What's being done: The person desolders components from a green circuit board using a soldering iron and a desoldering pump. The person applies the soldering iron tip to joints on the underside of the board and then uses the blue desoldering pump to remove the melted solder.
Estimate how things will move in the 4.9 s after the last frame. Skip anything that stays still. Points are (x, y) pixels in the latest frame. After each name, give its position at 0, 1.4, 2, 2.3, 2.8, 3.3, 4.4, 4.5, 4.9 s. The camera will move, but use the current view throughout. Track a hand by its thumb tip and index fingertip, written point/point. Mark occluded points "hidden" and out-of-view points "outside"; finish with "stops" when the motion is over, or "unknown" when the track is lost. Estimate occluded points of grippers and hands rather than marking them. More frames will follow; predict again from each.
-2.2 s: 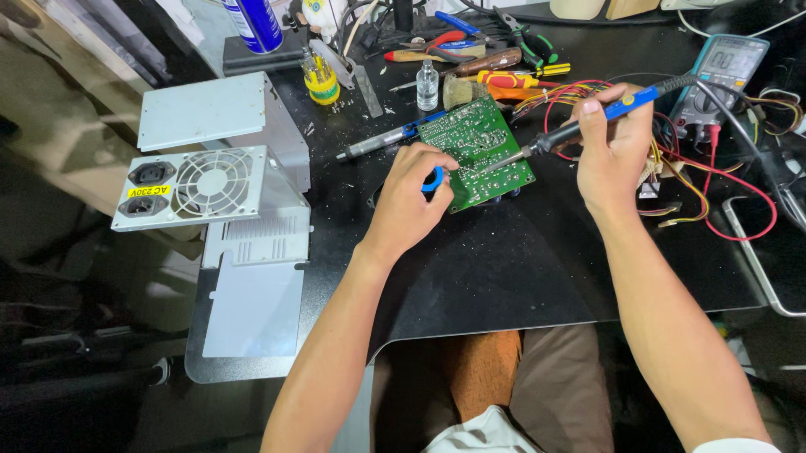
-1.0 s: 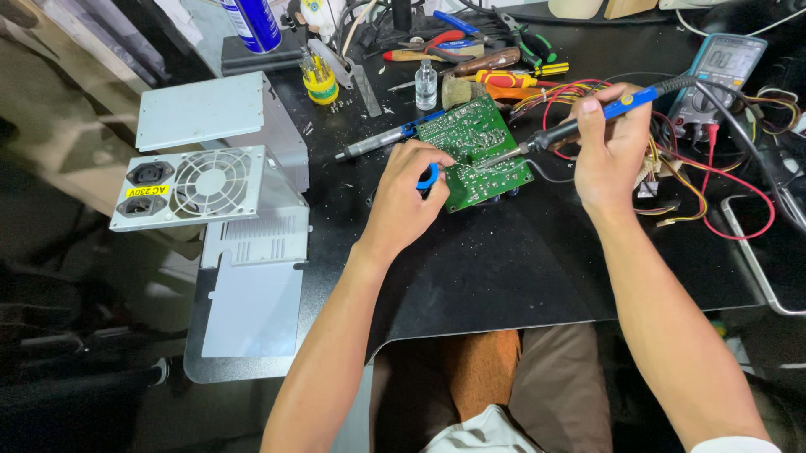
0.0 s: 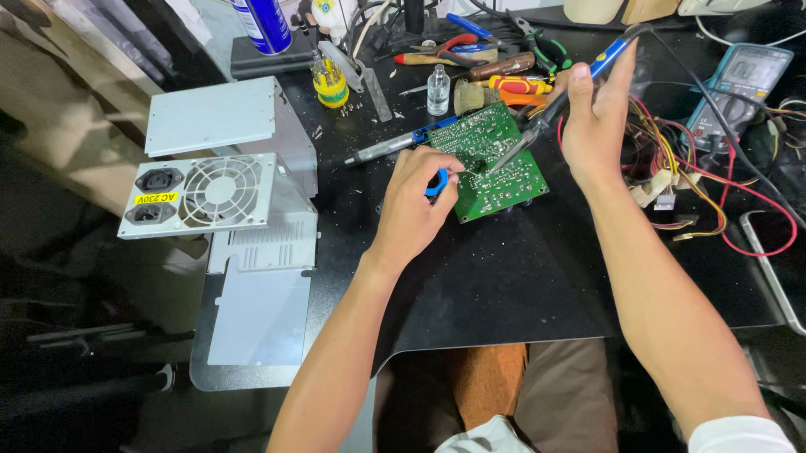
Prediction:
right hand: (579, 73)/(630, 39) (567, 73)/(608, 38) (565, 76)/(610, 41) (563, 78)/(606, 42) (560, 77)/(601, 41) stops

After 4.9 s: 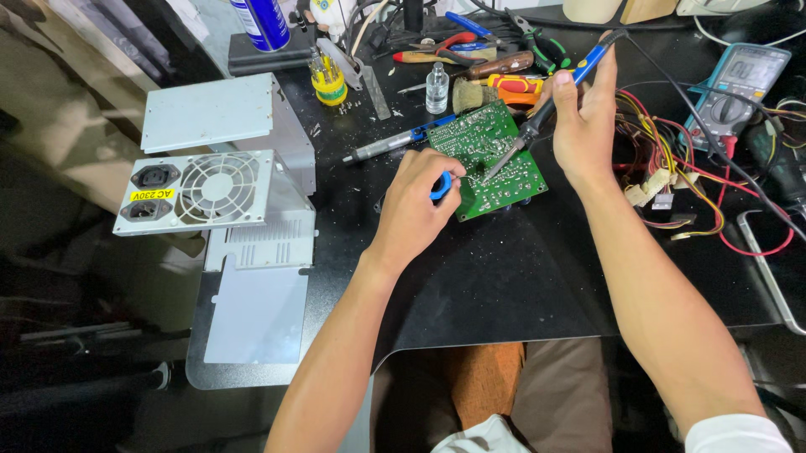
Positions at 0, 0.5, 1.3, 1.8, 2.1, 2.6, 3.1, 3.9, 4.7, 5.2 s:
blue and black soldering iron: (552, 103) (577, 98) (595, 105) (592, 106) stops
blue solder wire spool: (441, 185) (444, 186) (460, 183) stops
left hand: (458, 188)/(459, 173) (461, 186)/(463, 171) (478, 183)/(478, 168) (483, 185)/(482, 168) (483, 185)/(482, 169) (478, 183)/(479, 166) (480, 184)/(481, 167) (483, 188)/(485, 171) (479, 184)/(480, 167) (478, 184)/(479, 168)
right hand: (563, 77)/(598, 40) (598, 70)/(647, 33) (610, 83)/(676, 44) (607, 82)/(670, 44) (607, 83)/(669, 44) (607, 83)/(670, 44) (606, 79)/(665, 38) stops

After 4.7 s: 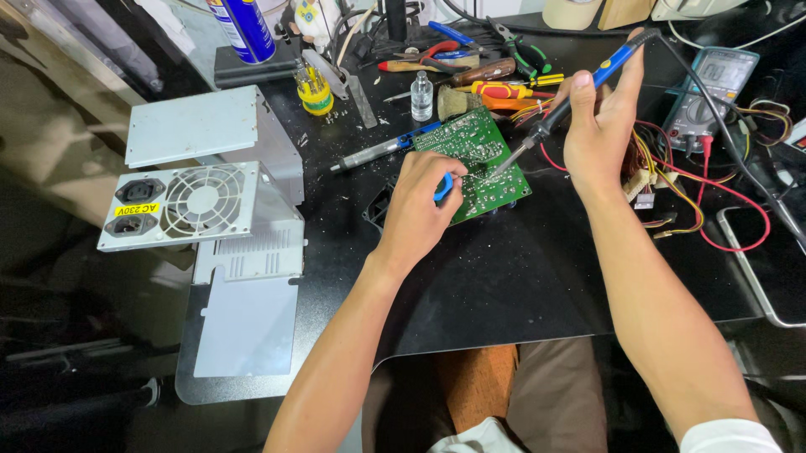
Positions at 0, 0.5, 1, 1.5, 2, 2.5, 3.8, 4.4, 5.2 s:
blue and black soldering iron: (567, 107) (564, 106) (572, 106) (552, 85) (521, 83) (513, 86) (528, 86) (529, 92) (530, 94)
right hand: (582, 80)/(635, 40) (579, 80)/(630, 41) (589, 79)/(640, 42) (560, 41)/outside (518, 47)/(555, 0) (509, 47)/outside (536, 50)/(565, 13) (538, 58)/(576, 19) (538, 60)/(575, 22)

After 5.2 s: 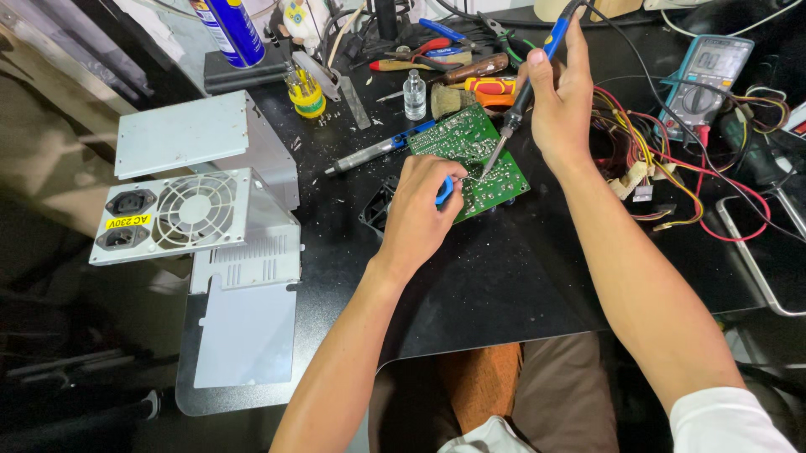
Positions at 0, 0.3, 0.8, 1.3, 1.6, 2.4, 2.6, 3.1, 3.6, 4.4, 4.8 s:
blue and black soldering iron: (528, 91) (555, 83) (575, 88) (574, 92) (574, 91) (573, 92) (572, 90) (572, 91) (577, 89) (566, 89) (561, 88)
blue solder wire spool: (445, 190) (445, 190) (454, 187) (461, 185) stops
left hand: (462, 188)/(461, 173) (461, 188)/(461, 171) (470, 184)/(471, 170) (478, 182)/(479, 170) stops
right hand: (535, 56)/(571, 16) (572, 44)/(607, 10) (592, 60)/(641, 30) (590, 59)/(639, 26) (591, 58)/(642, 28) (587, 61)/(637, 29) (587, 60)/(636, 31) (586, 60)/(634, 30) (594, 58)/(643, 31) (580, 59)/(627, 24) (574, 58)/(616, 19)

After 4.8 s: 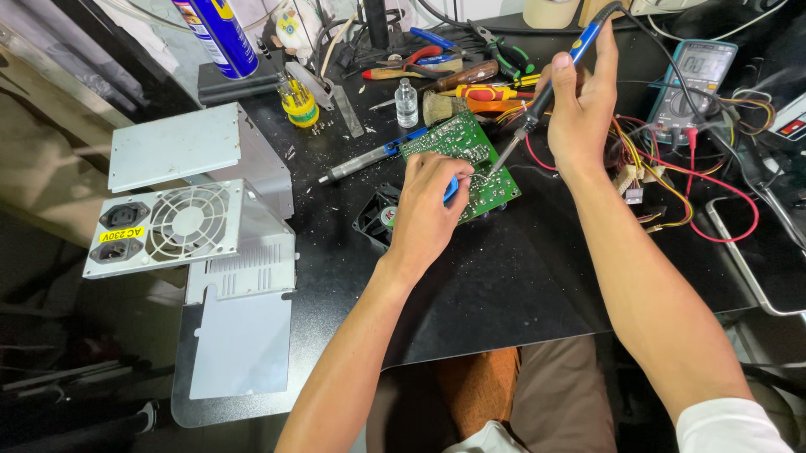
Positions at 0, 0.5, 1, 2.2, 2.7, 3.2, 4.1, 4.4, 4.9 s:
blue and black soldering iron: (549, 91) (546, 90) (542, 90) (539, 92) (566, 87) (587, 93) (590, 117) (588, 118) (585, 109)
blue solder wire spool: (451, 189) (449, 189) (443, 188) (441, 188) (430, 186) (416, 181) (449, 183) (453, 184) (372, 169)
left hand: (468, 185)/(468, 171) (468, 185)/(466, 173) (465, 183)/(462, 171) (461, 183)/(458, 168) (450, 173)/(447, 159) (448, 163)/(437, 157) (463, 181)/(466, 166) (470, 181)/(471, 165) (377, 182)/(385, 144)
right hand: (561, 61)/(601, 23) (557, 60)/(595, 20) (551, 57)/(589, 22) (547, 57)/(586, 22) (582, 50)/(625, 23) (605, 75)/(635, 48) (593, 109)/(696, 71) stops

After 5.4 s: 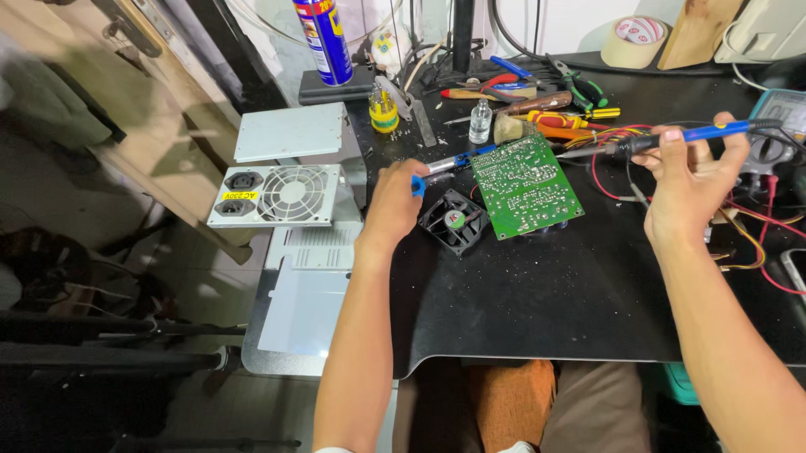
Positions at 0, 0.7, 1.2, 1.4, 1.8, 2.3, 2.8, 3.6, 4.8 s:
blue and black soldering iron: (649, 142) (660, 148) (667, 170) (657, 174) (618, 185) (611, 183) (620, 163) (607, 175) (606, 176)
blue and silver desoldering pump: (450, 162) (449, 162) (448, 110) (460, 119) (456, 137) (442, 146) (449, 157) (450, 167) (443, 170)
left hand: (417, 194)/(424, 171) (439, 178)/(439, 156) (446, 135)/(435, 114) (456, 121)/(469, 114) (435, 129)/(457, 117) (429, 130)/(443, 127) (435, 139)/(449, 139) (437, 149)/(438, 141) (423, 155)/(427, 152)
right hand: (670, 137)/(717, 120) (683, 139)/(690, 143) (689, 154)/(702, 159) (678, 157)/(694, 160) (627, 174)/(646, 170) (626, 170)/(643, 162) (639, 146)/(654, 142) (619, 158)/(637, 155) (615, 160)/(636, 156)

